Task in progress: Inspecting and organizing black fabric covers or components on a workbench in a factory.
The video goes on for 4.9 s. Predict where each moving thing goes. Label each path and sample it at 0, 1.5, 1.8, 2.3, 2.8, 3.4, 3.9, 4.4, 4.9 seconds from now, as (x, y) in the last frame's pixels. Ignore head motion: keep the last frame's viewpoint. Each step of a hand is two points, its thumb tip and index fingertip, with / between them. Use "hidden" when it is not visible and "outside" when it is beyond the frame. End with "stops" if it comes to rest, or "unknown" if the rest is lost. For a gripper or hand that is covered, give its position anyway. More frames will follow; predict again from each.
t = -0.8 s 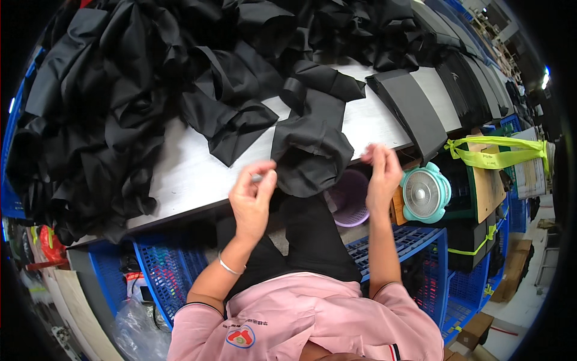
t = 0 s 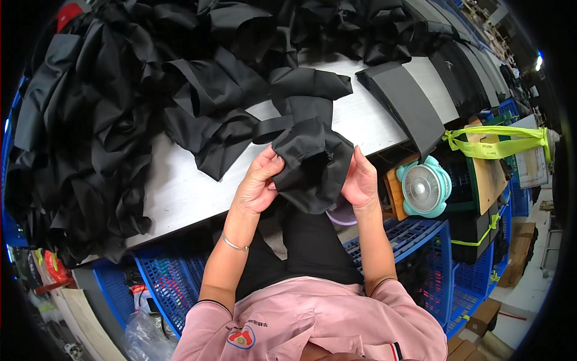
black fabric cover with strap: (309, 144) (305, 167) (305, 167) (305, 167) (305, 167) (321, 174) (357, 187) (350, 177) (336, 188)
dark gray stiffener panel: (408, 105) (408, 114) (354, 193) (353, 228) (326, 222) (336, 227) hidden hidden hidden
left hand: (281, 161)/(291, 140) (332, 220)/(345, 211) (345, 212)/(361, 214) (366, 237)/(369, 227) (282, 179)/(284, 160) (321, 211)/(347, 191) (323, 254)/(322, 224) (329, 233)/(318, 197) (328, 225)/(338, 204)
right hand: (353, 147)/(333, 138) (398, 168)/(400, 145) (353, 237)/(356, 224) (368, 260)/(386, 248) (344, 243)/(335, 224) (355, 245)/(352, 223) (357, 196)/(361, 177) (364, 187)/(355, 171) (361, 182)/(351, 166)

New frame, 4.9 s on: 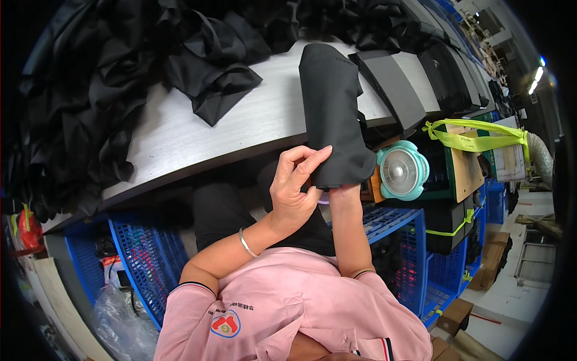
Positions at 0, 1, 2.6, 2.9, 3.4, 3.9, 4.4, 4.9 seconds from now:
black fabric cover with strap: (334, 117) (322, 101) (298, 133) (313, 165) (337, 182) (352, 182) (359, 202) (353, 226)
left hand: (315, 178)/(329, 148) (290, 169)/(283, 139) (265, 174)/(266, 162) (285, 183)/(282, 164) (297, 206)/(303, 183) (314, 180)/(312, 171) (324, 198)/(319, 191) (323, 218)/(317, 204)
right hand: (347, 141)/(339, 127) (312, 143)/(313, 127) (286, 198)/(284, 188) (359, 190)/(351, 191) (339, 185)/(339, 172) (335, 206)/(330, 197) (348, 205)/(343, 207) (353, 231)/(341, 224)

